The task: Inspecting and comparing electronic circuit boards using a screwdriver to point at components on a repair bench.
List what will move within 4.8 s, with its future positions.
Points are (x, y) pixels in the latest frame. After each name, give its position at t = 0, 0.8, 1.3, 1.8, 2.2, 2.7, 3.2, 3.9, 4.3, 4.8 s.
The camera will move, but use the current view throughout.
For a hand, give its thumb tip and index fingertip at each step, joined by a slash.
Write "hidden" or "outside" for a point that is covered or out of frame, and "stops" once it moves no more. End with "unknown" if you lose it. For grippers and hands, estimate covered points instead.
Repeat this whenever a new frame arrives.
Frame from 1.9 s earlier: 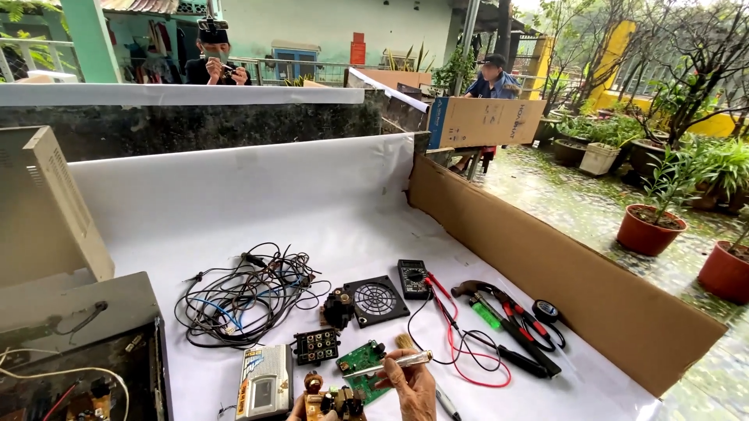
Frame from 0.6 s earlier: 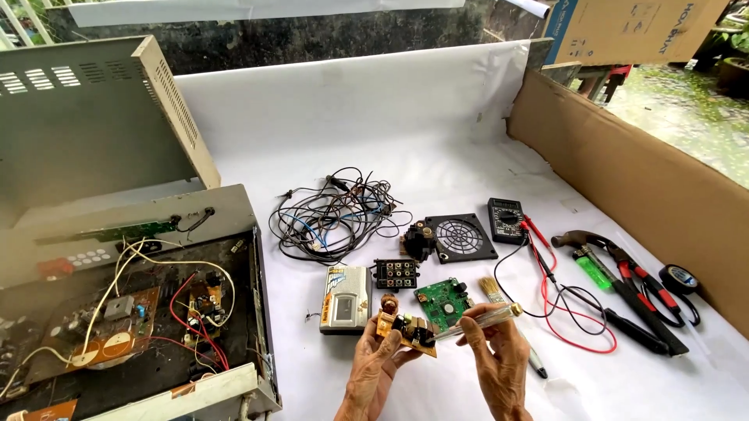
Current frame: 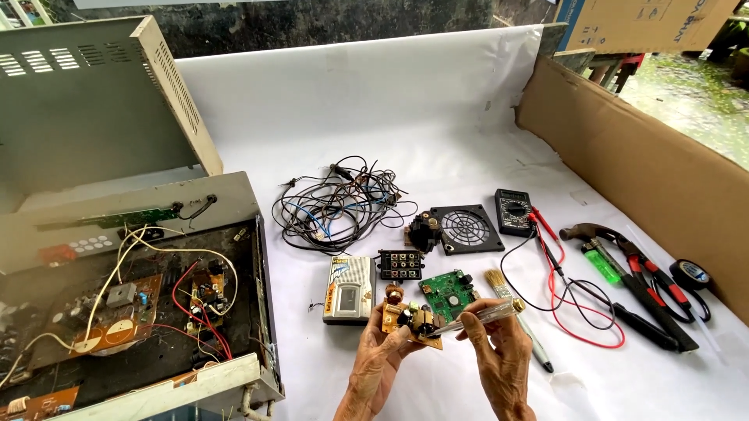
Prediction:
clear-handled tester screwdriver: (477, 318) (471, 318) (470, 321) (504, 311) (491, 319) (492, 314) (490, 314) (489, 316) (475, 313) (442, 329)
left hand: (407, 325)/(400, 302) (413, 331)/(407, 309) (408, 329)/(410, 313) (408, 331)/(399, 300) (407, 336)/(398, 297) (410, 341)/(405, 300) (412, 333)/(408, 305) (405, 326)/(399, 304) (402, 325)/(399, 311) (397, 321)/(396, 306)
right hand: (465, 317)/(466, 315) (455, 317)/(456, 303) (462, 322)/(458, 307) (496, 305)/(496, 295) (480, 318)/(480, 304) (483, 308)/(485, 298) (481, 307)/(481, 299) (479, 310)/(479, 310) (462, 324)/(452, 319) (430, 339)/(435, 332)

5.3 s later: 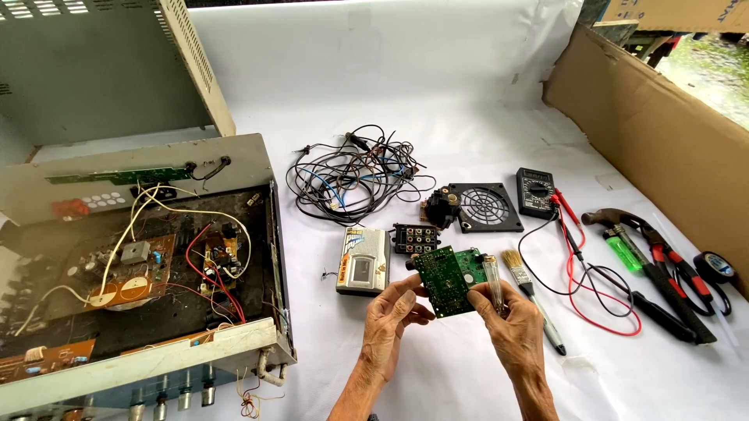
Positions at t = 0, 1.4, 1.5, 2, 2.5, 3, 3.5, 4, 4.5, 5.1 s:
small brown circuit board with green underside: (445, 282) (443, 290) (443, 290) (441, 289) (442, 288) (439, 287) (434, 284) (427, 288) (422, 296) (421, 300)
clear-handled tester screwdriver: (494, 288) (479, 289) (479, 288) (477, 289) (478, 288) (478, 288) (472, 291) (448, 304) (460, 288) (495, 286)
left hand: (413, 293)/(421, 279) (419, 301)/(425, 288) (420, 300)/(424, 287) (420, 301)/(424, 286) (419, 301)/(423, 285) (418, 300)/(418, 281) (418, 297)/(416, 279) (429, 307)/(430, 276) (422, 296)/(422, 273) (399, 286)/(427, 284)
right hand: (470, 294)/(473, 305) (466, 301)/(465, 308) (466, 301)/(465, 307) (463, 301)/(465, 307) (464, 300)/(464, 308) (463, 300)/(463, 308) (457, 305)/(460, 301) (442, 315)/(450, 310) (454, 297)/(457, 312) (491, 287)/(498, 273)

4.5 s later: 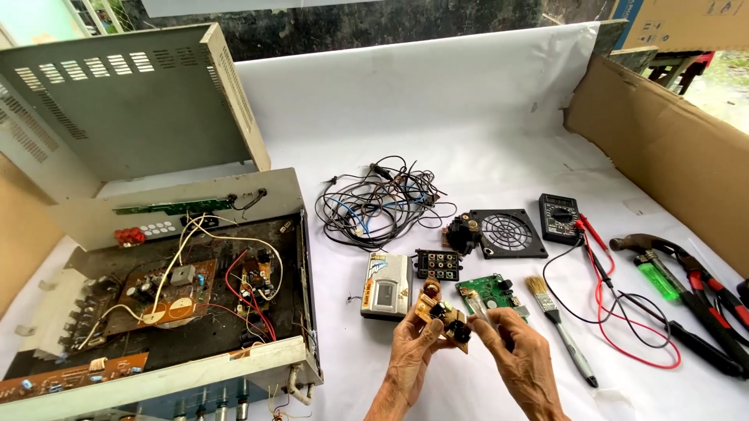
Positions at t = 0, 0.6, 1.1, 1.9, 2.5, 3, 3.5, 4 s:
small brown circuit board with green underside: (442, 319) (442, 324) (447, 328) (453, 333) stops
clear-handled tester screwdriver: (480, 312) (515, 311) (514, 309) (511, 310) (512, 311) (508, 311) stops
left hand: (442, 319)/(443, 297) (420, 309)/(448, 309) (426, 311)/(446, 299) (430, 314)/(458, 313) (430, 310)/(462, 315) stops
right hand: (474, 321)/(478, 336) (510, 311)/(517, 298) (522, 313)/(549, 297) (525, 313)/(544, 302) (526, 314)/(545, 303) (521, 314)/(542, 304) (515, 318)/(534, 299) (517, 315)/(535, 305)

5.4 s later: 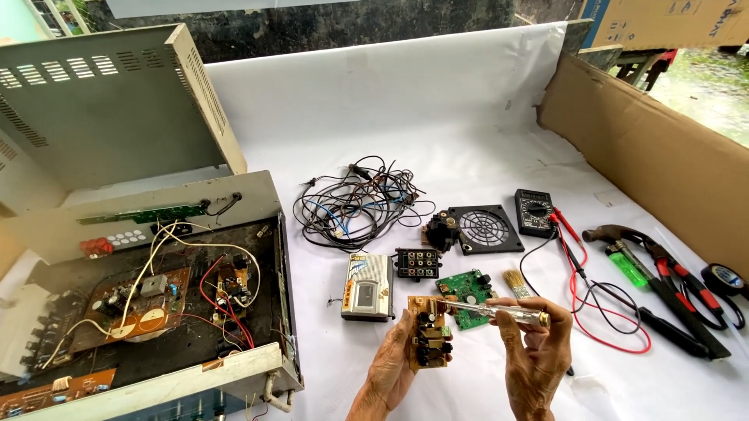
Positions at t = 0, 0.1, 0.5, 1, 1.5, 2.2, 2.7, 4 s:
small brown circuit board with green underside: (429, 332) (428, 332) (430, 332) (426, 329) (423, 329) (421, 329) (422, 329) (414, 328)
left hand: (408, 309)/(437, 308) (406, 309)/(437, 306) (412, 312)/(437, 305) (401, 307)/(434, 308) (399, 306)/(431, 304) (397, 305)/(428, 303) (398, 304)/(428, 302) (395, 312)/(418, 305)
right hand: (501, 315)/(523, 306) (505, 314)/(527, 308) (497, 316)/(523, 308) (509, 314)/(537, 308) (515, 312)/(531, 306) (503, 316)/(518, 304) (497, 318)/(509, 302) (509, 310)/(519, 294)

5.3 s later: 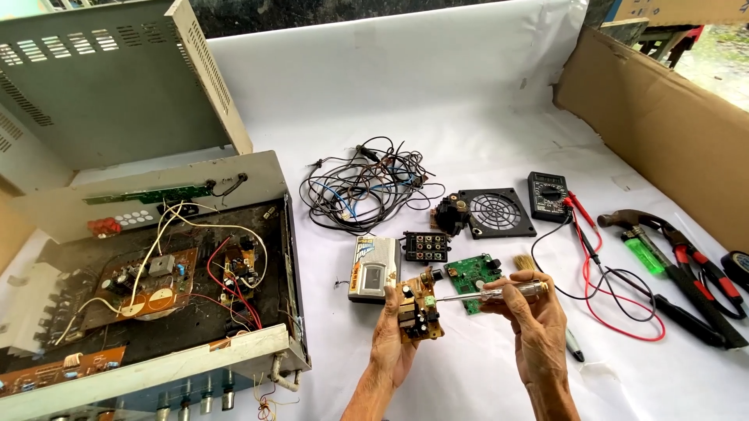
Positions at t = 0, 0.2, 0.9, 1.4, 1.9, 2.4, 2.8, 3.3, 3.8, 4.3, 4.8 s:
small brown circuit board with green underside: (419, 308) (423, 307) (435, 300) (429, 298) (428, 297) (433, 299) (438, 302) (433, 298) (434, 299) (434, 296) (431, 293)
clear-handled tester screwdriver: (491, 294) (495, 293) (511, 292) (504, 289) (503, 293) (507, 293) (515, 296) (516, 303) (514, 302) (510, 299) (509, 295)
left hand: (387, 289)/(416, 283) (396, 290)/(428, 284) (437, 311)/(426, 280) (431, 307)/(422, 279) (432, 308)/(421, 278) (431, 306)/(420, 273) (429, 305)/(421, 275) (421, 302)/(417, 275) (421, 301)/(418, 275) (425, 304)/(414, 274) (428, 306)/(421, 279)
right hand: (507, 286)/(513, 279) (512, 286)/(519, 279) (536, 284)/(551, 279) (529, 286)/(551, 271) (529, 283)/(545, 271) (538, 290)/(558, 273) (546, 292)/(569, 279) (551, 294)/(571, 281) (546, 294)/(565, 280) (539, 292)/(560, 279) (532, 284)/(563, 276)

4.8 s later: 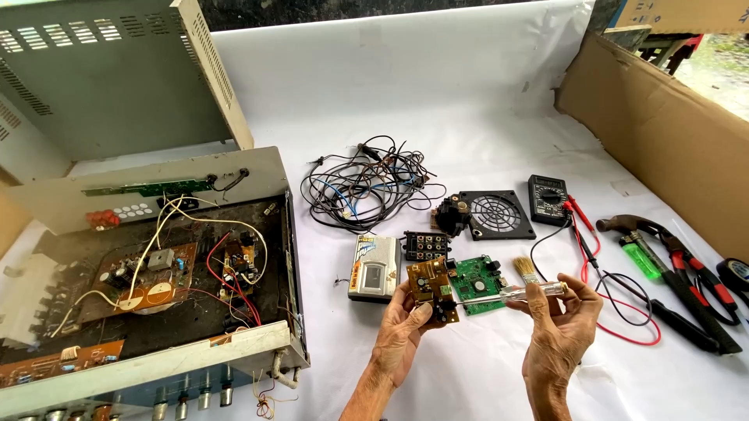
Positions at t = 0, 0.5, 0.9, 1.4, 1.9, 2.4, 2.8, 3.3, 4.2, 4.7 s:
clear-handled tester screwdriver: (510, 296) (504, 293) (507, 292) (508, 295) (501, 297) (524, 299) (518, 298) (526, 298) (513, 304) (507, 304)
right hand: (534, 285)/(564, 278) (530, 288)/(548, 273) (536, 288)/(554, 274) (539, 289)/(557, 272) (523, 293)/(545, 280) (563, 291)/(580, 280) (554, 289)/(569, 276) (558, 290)/(579, 282) (538, 296)/(565, 285) (529, 295)/(552, 287)

